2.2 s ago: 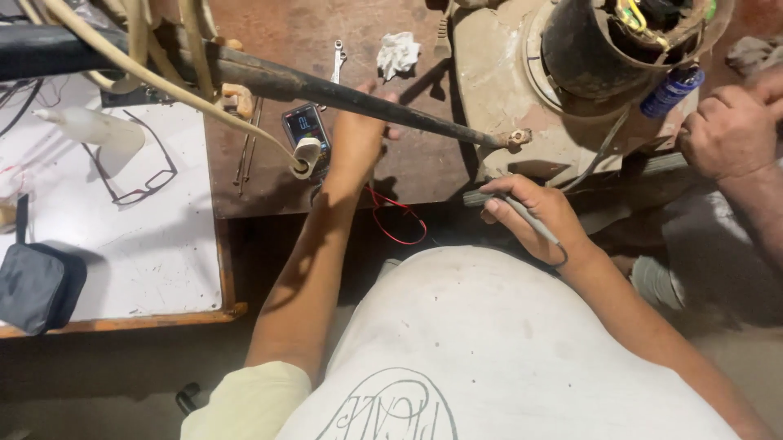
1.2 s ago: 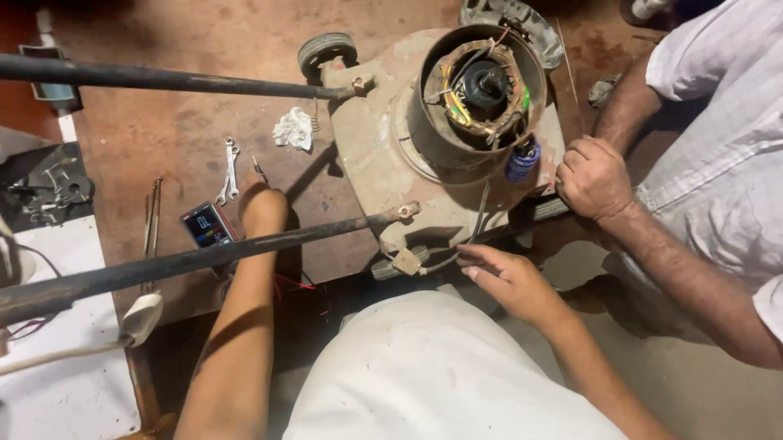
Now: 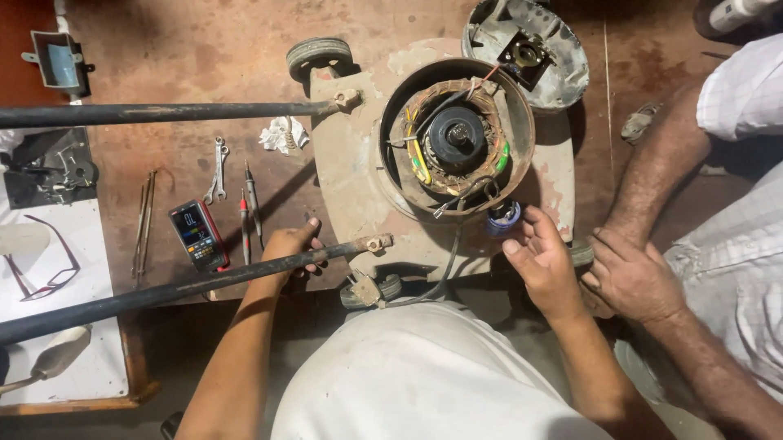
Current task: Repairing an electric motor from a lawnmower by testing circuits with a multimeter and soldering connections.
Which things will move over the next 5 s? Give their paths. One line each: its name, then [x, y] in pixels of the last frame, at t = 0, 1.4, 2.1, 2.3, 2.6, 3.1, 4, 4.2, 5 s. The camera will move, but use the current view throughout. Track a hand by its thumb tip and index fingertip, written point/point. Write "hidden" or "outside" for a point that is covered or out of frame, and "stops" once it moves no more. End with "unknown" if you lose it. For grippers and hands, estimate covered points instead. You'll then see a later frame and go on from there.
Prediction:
right hand: [506, 242]/[514, 208] [600, 232]/[539, 231] [465, 173]/[490, 83] [466, 171]/[485, 82] [467, 169]/[470, 107] [459, 170]/[469, 110] [450, 170]/[478, 117] [461, 170]/[468, 110] [465, 173]/[464, 109]

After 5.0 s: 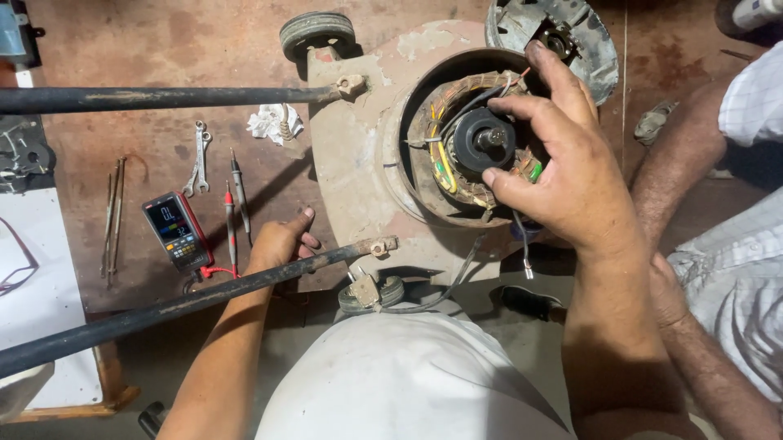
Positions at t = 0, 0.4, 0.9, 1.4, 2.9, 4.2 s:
left hand: [313, 211]/[317, 246] [314, 211]/[317, 246] [314, 211]/[317, 245] [313, 208]/[316, 245] [313, 209]/[317, 246] [283, 267]/[291, 281]
right hand: [490, 176]/[495, 104] [480, 176]/[497, 112] [480, 176]/[503, 110] [484, 170]/[506, 108] [497, 172]/[499, 98] [516, 308]/[515, 294]

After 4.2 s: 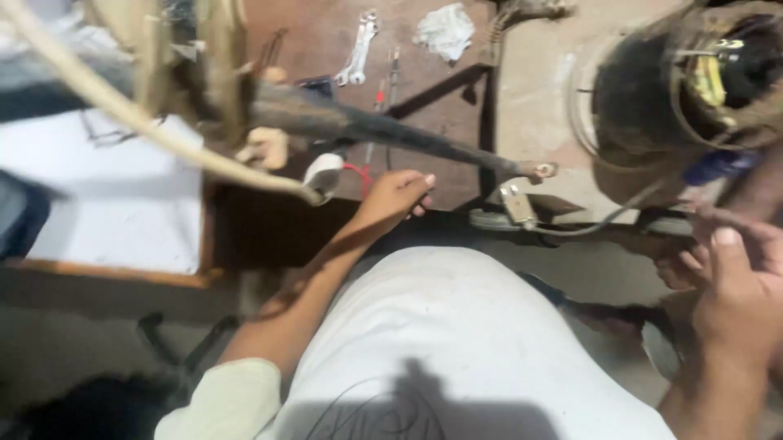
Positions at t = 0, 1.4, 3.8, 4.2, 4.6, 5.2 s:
grey multimeter probe with black lead: [393, 98] [478, 241] hidden outside outside outside
red multimeter probe: [378, 108] [384, 102] [514, 203] [486, 213] [485, 211] [513, 199]
left hand: [429, 178]/[429, 195] [384, 123]/[380, 117] [498, 207]/[509, 193] [496, 191]/[490, 200] [492, 196]/[487, 202] [505, 185]/[500, 201]
right hand: [717, 227]/[711, 217] [475, 255]/[474, 237] [778, 121]/[746, 119] outside outside outside

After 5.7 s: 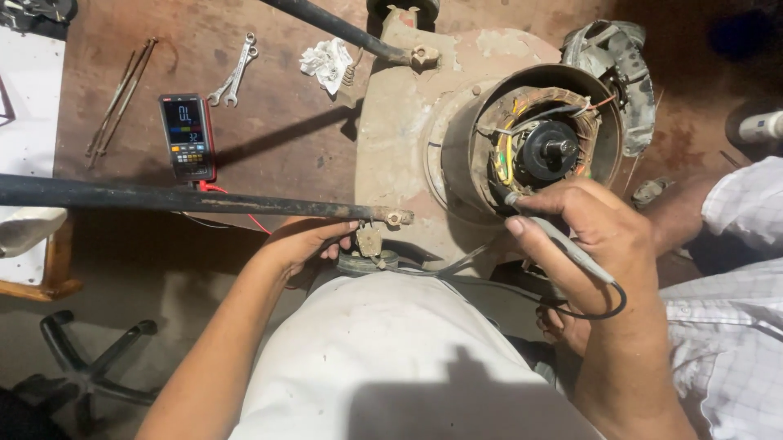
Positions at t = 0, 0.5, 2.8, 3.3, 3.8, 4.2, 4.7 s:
grey multimeter probe with black lead: [558, 238] [543, 247] hidden [546, 238] [536, 248] [537, 246] [545, 244]

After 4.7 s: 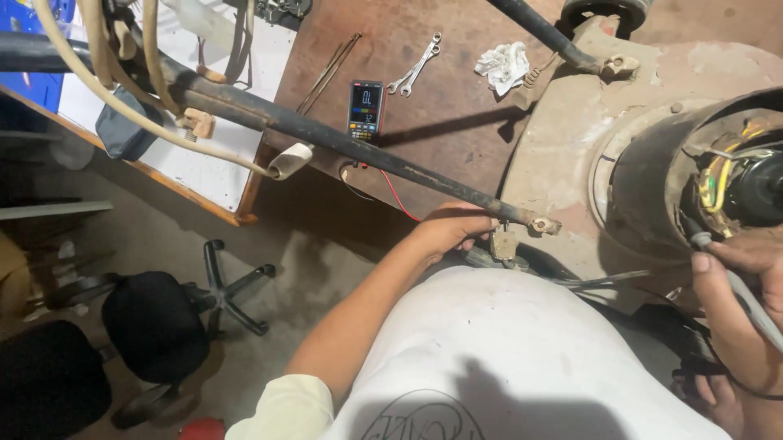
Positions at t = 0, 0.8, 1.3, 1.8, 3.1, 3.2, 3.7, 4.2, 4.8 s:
beige power plug with grey cord: [503, 243] [503, 243] [504, 244] [491, 264] [503, 259] [504, 259] [505, 259] [504, 262] [504, 266]
left hand: [495, 223]/[493, 231] [494, 221]/[492, 227] [504, 230]/[497, 232] [491, 224]/[481, 255] [495, 235]/[501, 245] [494, 235]/[502, 244] [496, 245]/[510, 243] [502, 245]/[511, 253] [505, 246]/[514, 255]
right hand: [707, 260]/[713, 252] [703, 250]/[713, 242] [701, 250]/[712, 239] [700, 245]/[706, 260] [705, 249]/[724, 237] stops

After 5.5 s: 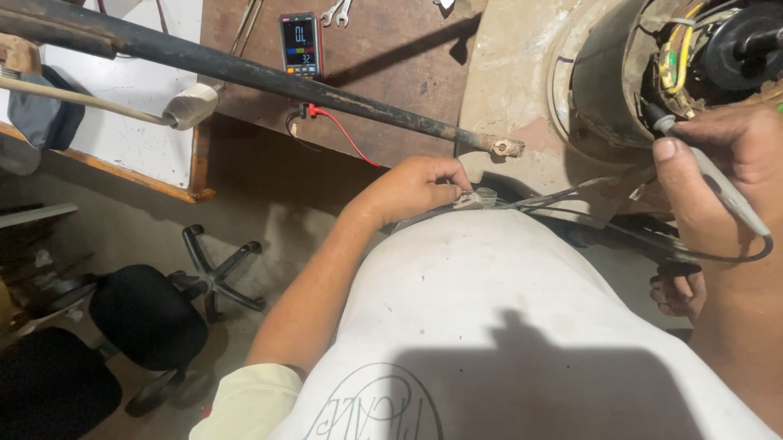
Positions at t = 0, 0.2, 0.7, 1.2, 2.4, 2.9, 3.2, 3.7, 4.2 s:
grey multimeter probe with black lead: [711, 172] [714, 173] [716, 174] [697, 176] [691, 188] outside outside hidden hidden
right hand: [668, 142]/[690, 127] [672, 144]/[690, 128] [670, 145]/[691, 129] [661, 146]/[674, 132] [660, 155]/[672, 141] outside [774, 132]/outside [669, 256]/[658, 276] [746, 207]/[737, 207]

